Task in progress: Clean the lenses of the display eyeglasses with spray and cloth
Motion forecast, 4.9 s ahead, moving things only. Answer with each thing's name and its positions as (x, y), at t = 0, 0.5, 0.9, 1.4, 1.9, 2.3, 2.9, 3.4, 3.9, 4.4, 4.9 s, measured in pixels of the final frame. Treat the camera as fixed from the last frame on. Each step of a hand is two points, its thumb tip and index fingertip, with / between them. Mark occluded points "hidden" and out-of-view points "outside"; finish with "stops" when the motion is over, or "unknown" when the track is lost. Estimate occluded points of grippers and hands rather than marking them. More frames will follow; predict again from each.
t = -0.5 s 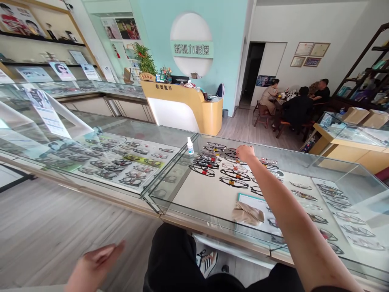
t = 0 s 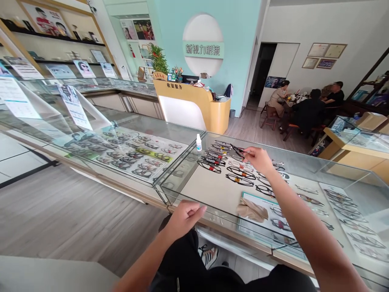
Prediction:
black eyeglasses with red accents: (238, 152) (245, 167) (249, 161) (244, 165) (249, 159) (251, 160) (256, 160) (259, 159) (269, 155) (278, 152) (277, 152)
small white spray bottle: (199, 143) (199, 143) (199, 143) (199, 143) (199, 143) (199, 143) (199, 143) (199, 143) (199, 143) (201, 138) (204, 134)
left hand: (205, 207)/(187, 215) (232, 166)/(227, 174) (246, 161)/(243, 165) (245, 166)/(240, 166) (236, 156)/(234, 157) (232, 153)/(231, 150) (244, 167)/(247, 165) (245, 167)/(247, 165) (246, 168)/(244, 167) (205, 138)/(198, 131) (210, 137)/(209, 135)
right hand: (245, 154)/(242, 154) (247, 167)/(244, 165) (253, 165)/(244, 163) (248, 167)/(241, 167) (252, 164)/(255, 162) (251, 165)/(253, 166) (257, 161)/(258, 166) (259, 160)/(260, 165) (267, 157)/(266, 160) (277, 156)/(276, 156) (274, 155)/(274, 157)

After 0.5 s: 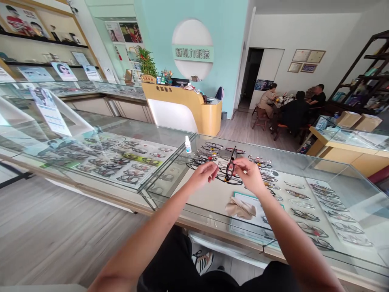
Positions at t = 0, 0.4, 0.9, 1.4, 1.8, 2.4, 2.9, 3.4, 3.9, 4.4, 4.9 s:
black eyeglasses with red accents: (231, 165) (236, 160) (232, 164) (236, 158) (237, 159) (242, 158) (244, 157) (252, 152) (260, 150) (260, 150) (246, 155)
small white spray bottle: (188, 145) (188, 145) (188, 145) (188, 145) (188, 145) (188, 145) (188, 145) (188, 145) (190, 141) (192, 136) (225, 152)
left hand: (220, 166)/(216, 174) (234, 160)/(232, 164) (233, 166)/(229, 166) (225, 156)/(223, 157) (220, 153)/(219, 151) (233, 167)/(236, 164) (233, 167)/(236, 164) (234, 167)/(233, 167) (194, 140)/(187, 133) (199, 138)/(198, 137) (224, 137)/(226, 158)
right hand: (235, 166)/(232, 165) (241, 164)/(232, 162) (236, 167)/(229, 167) (240, 163)/(243, 161) (239, 164)/(241, 165) (243, 159)/(245, 164) (245, 159)/(246, 163) (253, 155)/(252, 158) (262, 153)/(261, 153) (259, 152)/(260, 155) (243, 158)/(242, 160)

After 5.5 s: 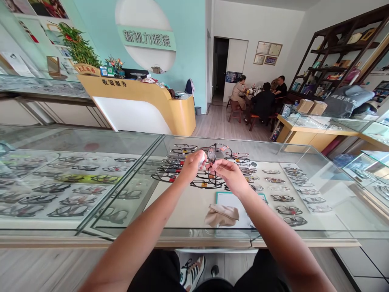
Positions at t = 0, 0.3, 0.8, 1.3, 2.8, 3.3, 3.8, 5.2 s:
black eyeglasses with red accents: (213, 162) (222, 156) (223, 155) (227, 153) hidden hidden (240, 161) (242, 153)
small white spray bottle: (201, 159) (208, 161) (184, 149) (139, 152) (138, 156) stops
left hand: (203, 151)/(204, 162) (212, 159)/(207, 168) (184, 141)/(188, 151) (155, 145)/(149, 143) unknown
right hand: (213, 165)/(213, 167) (223, 157)/(222, 158) (225, 156)/(224, 157) (230, 154)/(229, 154) unknown

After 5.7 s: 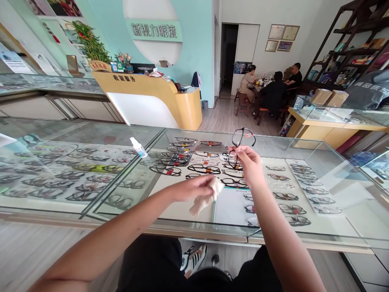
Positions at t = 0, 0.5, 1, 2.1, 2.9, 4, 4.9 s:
black eyeglasses with red accents: (238, 148) (236, 148) (232, 145) (211, 126) (210, 128) (211, 130) (214, 125)
beige cleaning cloth: (208, 195) (201, 164) (206, 148) (207, 121) (211, 120) (214, 121) (215, 115)
left hand: (214, 193)/(215, 191) (206, 155)/(206, 154) (207, 133)/(205, 137) (210, 114)/(203, 113) (204, 115)/(207, 124) (204, 109)/(208, 122) (210, 114)/(209, 122)
right hand: (237, 148)/(237, 152) (234, 149)/(234, 152) (229, 145)/(230, 149) (207, 124)/(208, 131) (210, 127)/(209, 133) (207, 129)/(206, 134) (212, 121)/(210, 130)

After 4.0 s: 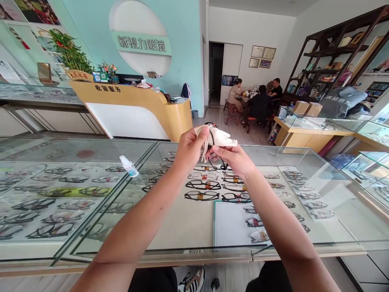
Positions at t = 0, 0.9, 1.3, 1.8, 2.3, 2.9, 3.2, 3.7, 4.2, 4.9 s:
black eyeglasses with red accents: (215, 148) (217, 143) (211, 148) (212, 147) (216, 143) (219, 140) (231, 131) (222, 134) (224, 133) (227, 133)
beige cleaning cloth: (216, 138) (217, 133) (214, 141) (213, 138) (217, 135) (209, 134) (215, 148) (216, 155) (220, 152) (222, 153)
left hand: (207, 128)/(209, 139) (214, 133)/(211, 139) (208, 125)/(207, 136) (216, 138)/(211, 135) (217, 141)/(213, 136) (195, 118)/(203, 130) (214, 133)/(214, 145) (225, 140)/(222, 151) (234, 153)/(230, 148) (223, 140)/(226, 143)
right hand: (211, 148)/(208, 152) (217, 140)/(213, 147) (206, 149)/(203, 149) (212, 146)/(207, 149) (217, 142)/(212, 148) (224, 137)/(218, 145) (237, 128)/(231, 133) (225, 134)/(223, 141) (229, 130)/(226, 137) (231, 129)/(227, 136)

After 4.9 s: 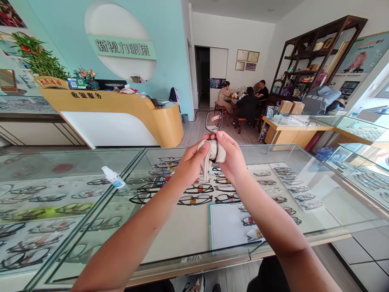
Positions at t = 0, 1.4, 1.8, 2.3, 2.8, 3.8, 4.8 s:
black eyeglasses with red accents: (213, 135) (215, 132) (233, 119) (222, 121) (214, 155) (215, 146) (203, 148)
beige cleaning cloth: (210, 155) (205, 151) (196, 146) (199, 159) (203, 162) (212, 168) (195, 144)
left hand: (210, 142)/(215, 145) (198, 134)/(204, 143) (188, 126)/(191, 135) (196, 134)/(203, 144) unknown
right hand: (217, 131)/(214, 138) (219, 130)/(218, 135) (235, 123)/(232, 127) (219, 135)/(217, 137) (222, 155)/(223, 160) (217, 145)/(217, 152) (201, 146)/(202, 154)

